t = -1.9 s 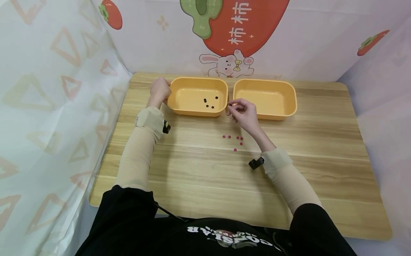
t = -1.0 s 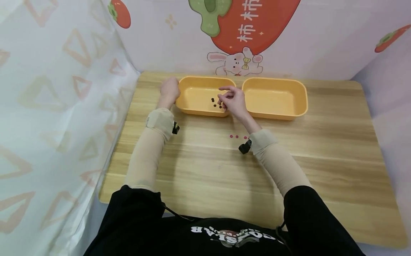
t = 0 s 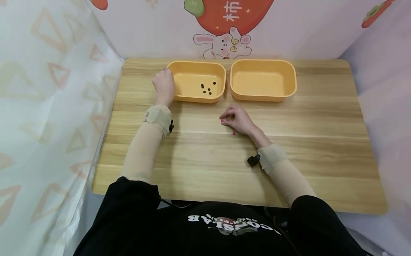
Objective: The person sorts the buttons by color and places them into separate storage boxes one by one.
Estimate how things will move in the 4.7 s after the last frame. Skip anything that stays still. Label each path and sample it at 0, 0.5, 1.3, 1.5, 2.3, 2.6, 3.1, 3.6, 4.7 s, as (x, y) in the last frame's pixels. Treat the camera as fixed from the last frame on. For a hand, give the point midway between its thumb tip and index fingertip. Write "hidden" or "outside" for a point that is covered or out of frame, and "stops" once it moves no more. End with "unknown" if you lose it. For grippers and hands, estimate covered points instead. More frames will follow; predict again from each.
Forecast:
small pink button: (222, 121) (223, 122) (226, 122) (226, 123) (229, 113) (232, 110) (252, 96) (256, 78) hidden
right hand: (221, 120) (223, 121) (226, 122) (227, 121) (229, 115) (232, 112) (251, 95) (255, 77) (253, 74)

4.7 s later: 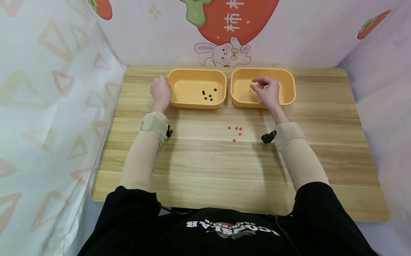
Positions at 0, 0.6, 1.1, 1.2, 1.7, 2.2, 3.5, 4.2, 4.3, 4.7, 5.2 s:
small pink button: (229, 128) (229, 128) (229, 128) (229, 128) (229, 128) (235, 123) (273, 95) (266, 80) (263, 79) (252, 94) (252, 94)
right hand: (253, 82) (252, 95) (236, 122) (234, 124) (230, 127) (235, 124) (272, 94) (264, 79) (262, 78) (259, 82) (251, 108)

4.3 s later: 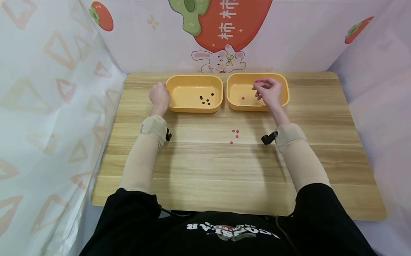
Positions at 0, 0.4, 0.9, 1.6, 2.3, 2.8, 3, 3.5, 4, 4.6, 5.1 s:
small pink button: (256, 82) (246, 97) stops
small pink button: (233, 131) (233, 131) (233, 131) (233, 130) (237, 124) (240, 122) (243, 123) (261, 113) (266, 87) (259, 82) (251, 98)
right hand: (255, 82) (252, 86) (245, 110) (233, 130) (237, 125) (240, 123) (244, 123) (261, 113) (266, 86) (259, 81) (260, 86)

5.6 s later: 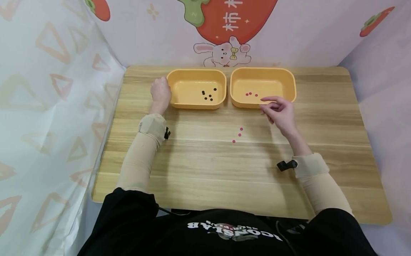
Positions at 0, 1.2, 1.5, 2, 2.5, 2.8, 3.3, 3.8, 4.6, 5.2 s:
small pink button: (241, 129) (242, 129) (245, 123) (256, 113) (275, 104) (276, 94) (267, 83) (257, 92) stops
right hand: (261, 103) (242, 129) (245, 124) (256, 114) (274, 105) (276, 94) (267, 83) (264, 81) (253, 116) (240, 134)

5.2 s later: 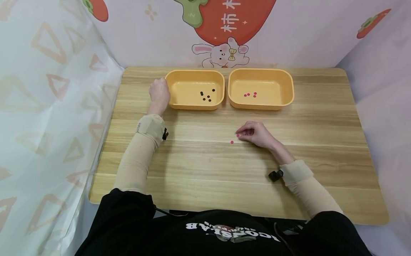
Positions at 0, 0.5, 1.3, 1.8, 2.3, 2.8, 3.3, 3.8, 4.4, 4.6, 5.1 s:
small pink button: (238, 135) (238, 135) (241, 129) (241, 134) (244, 134) (249, 128) (270, 102) (266, 85) (264, 84) (258, 98) (258, 98)
right hand: (238, 135) (239, 136) (241, 130) (241, 133) (244, 135) (250, 128) (269, 102) (265, 85) (265, 82) (265, 83) (253, 112)

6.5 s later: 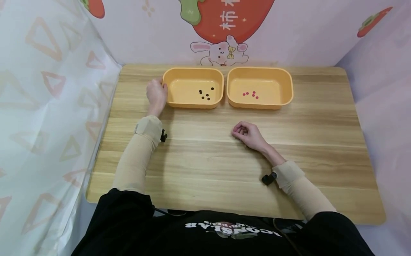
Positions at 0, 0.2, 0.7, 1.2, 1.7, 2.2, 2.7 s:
small pink button: (232, 132) (233, 133) (232, 132) (239, 131) (262, 117) (268, 91) (258, 85)
right hand: (233, 134) (233, 133) (232, 133) (239, 132) (261, 117) (266, 91) (258, 85)

